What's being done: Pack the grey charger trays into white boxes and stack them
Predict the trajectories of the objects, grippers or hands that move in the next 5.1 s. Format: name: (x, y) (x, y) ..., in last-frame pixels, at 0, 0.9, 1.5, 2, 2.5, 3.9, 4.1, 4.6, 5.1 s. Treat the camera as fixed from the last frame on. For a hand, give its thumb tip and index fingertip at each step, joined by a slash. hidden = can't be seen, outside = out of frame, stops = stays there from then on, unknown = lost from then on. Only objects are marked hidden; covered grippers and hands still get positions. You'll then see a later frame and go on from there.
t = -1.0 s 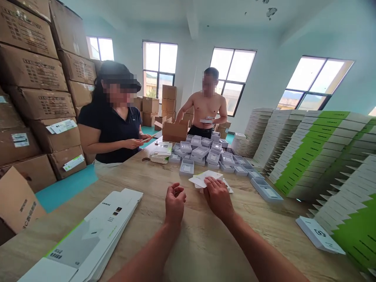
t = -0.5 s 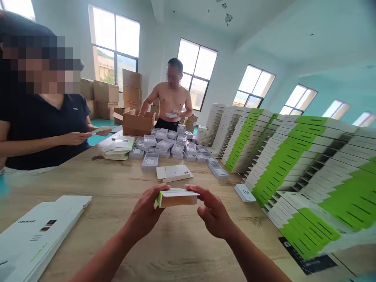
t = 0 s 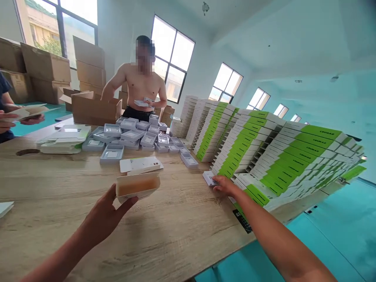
white and green box: (138, 186) (134, 188) (115, 183) (99, 178) (131, 191) outside outside outside outside
grey charger tray: (112, 154) (112, 154) (120, 177) (129, 203) (161, 249) (164, 246) (156, 251) hidden hidden
small white leaflet: (210, 177) (137, 188) hidden hidden hidden hidden hidden hidden hidden
left hand: (133, 196)/(131, 184) (125, 196)/(126, 184) (111, 193)/(97, 180) (102, 189)/(89, 176) (119, 204)/(125, 185) outside/(131, 253) outside/(141, 274) outside outside/(156, 267)
right hand: (210, 182)/(210, 177) (146, 203)/(134, 195) unknown

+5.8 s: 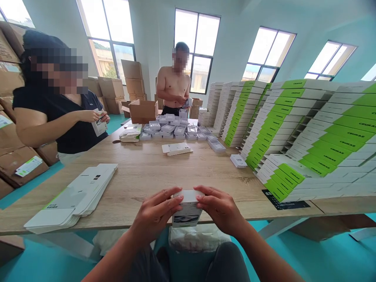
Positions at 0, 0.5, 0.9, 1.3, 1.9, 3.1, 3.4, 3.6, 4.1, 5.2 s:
white and green box: (187, 208) (216, 198) (297, 161) (294, 163) (289, 161) stops
white and green box: (176, 148) (176, 148) (176, 148) (176, 148) (175, 148) (179, 170) (176, 163) (177, 163) (176, 159) (169, 155)
small white leaflet: (239, 160) (239, 160) (239, 160) (239, 160) (239, 160) (239, 160) (236, 159) (236, 159) (202, 161) hidden
left hand: (178, 206)/(185, 198) (210, 211)/(223, 202) (206, 212)/(217, 204) (182, 204)/(191, 196) (174, 173)/(176, 177) (171, 168)/(174, 161) (172, 164)/(170, 158) (172, 164)/(171, 157) (168, 161)/(168, 156) (161, 160)/(156, 154)
right hand: (200, 205)/(194, 202) (230, 238)/(224, 193) (297, 169)/(308, 161) (277, 171)/(282, 164) (182, 161)/(176, 151) (192, 173)/(186, 154) (232, 163)/(231, 157) (237, 164)/(237, 161) (210, 158)/(204, 153) (170, 130)/(162, 127)

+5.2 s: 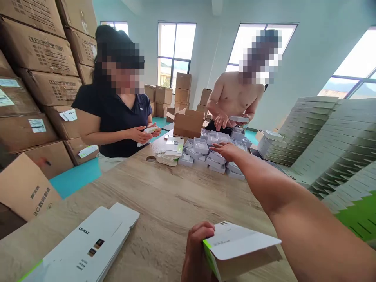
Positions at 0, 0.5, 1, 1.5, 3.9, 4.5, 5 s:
white and green box: (241, 247) (236, 263) hidden hidden hidden hidden hidden
grey charger tray: (219, 156) (230, 171) outside hidden hidden hidden hidden
left hand: (222, 260)/(212, 233) (212, 246)/(206, 226) outside/(251, 275) outside unknown
right hand: (222, 157)/(210, 150) (242, 186)/(226, 159) outside unknown

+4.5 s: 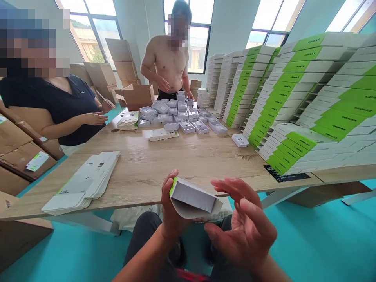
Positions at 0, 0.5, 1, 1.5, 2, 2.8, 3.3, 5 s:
white and green box: (194, 199) (193, 191) (194, 186) (192, 182) (192, 181) (193, 182) (219, 182) (315, 128)
grey charger tray: (194, 197) (191, 188) (195, 176) hidden hidden hidden hidden hidden
left hand: (202, 202)/(170, 182) (194, 202)/(170, 185) (180, 186)/(184, 173) (179, 182)/(189, 178) (183, 182)/(185, 180) (183, 182)/(190, 172) (212, 195)/(220, 183) unknown
right hand: (211, 221)/(244, 205) (201, 200)/(195, 187) (204, 186)/(207, 167) (208, 179)/(209, 177) (203, 178)/(205, 180) (205, 182)/(201, 177) (219, 206)/(219, 168) (282, 124)/(283, 118)

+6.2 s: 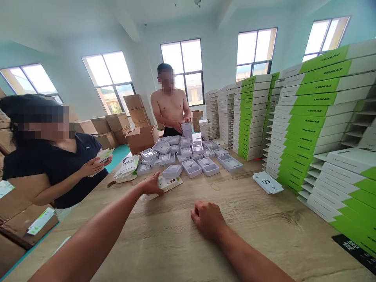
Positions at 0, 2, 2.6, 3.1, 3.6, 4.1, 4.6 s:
white and green box: (166, 185) (157, 217) (157, 220) (146, 231) (121, 213) (128, 224) outside
grey charger tray: (172, 171) (172, 171) (172, 171) (172, 171) (180, 194) (194, 235) (213, 266)
small white leaflet: (267, 182) (263, 181) (245, 180) (155, 237) hidden hidden hidden
left hand: (164, 187)/(163, 176) (167, 219)/(166, 208) (167, 219)/(166, 210) (163, 224)/(163, 211) (144, 209)/(138, 202) (154, 213)/(148, 205) (166, 236)/(166, 228)
right hand: (194, 210)/(195, 214) (270, 188)/(269, 183) (254, 178)/(252, 180) (184, 241)/(162, 235) unknown

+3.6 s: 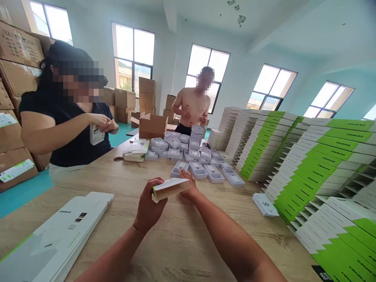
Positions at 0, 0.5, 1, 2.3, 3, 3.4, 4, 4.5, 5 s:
white and green box: (171, 188) (179, 195) (201, 223) outside outside outside outside outside outside
grey charger tray: (188, 191) (199, 228) (222, 250) (211, 259) hidden hidden hidden hidden hidden
left hand: (165, 192)/(162, 184) (173, 198)/(171, 189) (185, 222)/(191, 214) outside outside outside outside outside outside

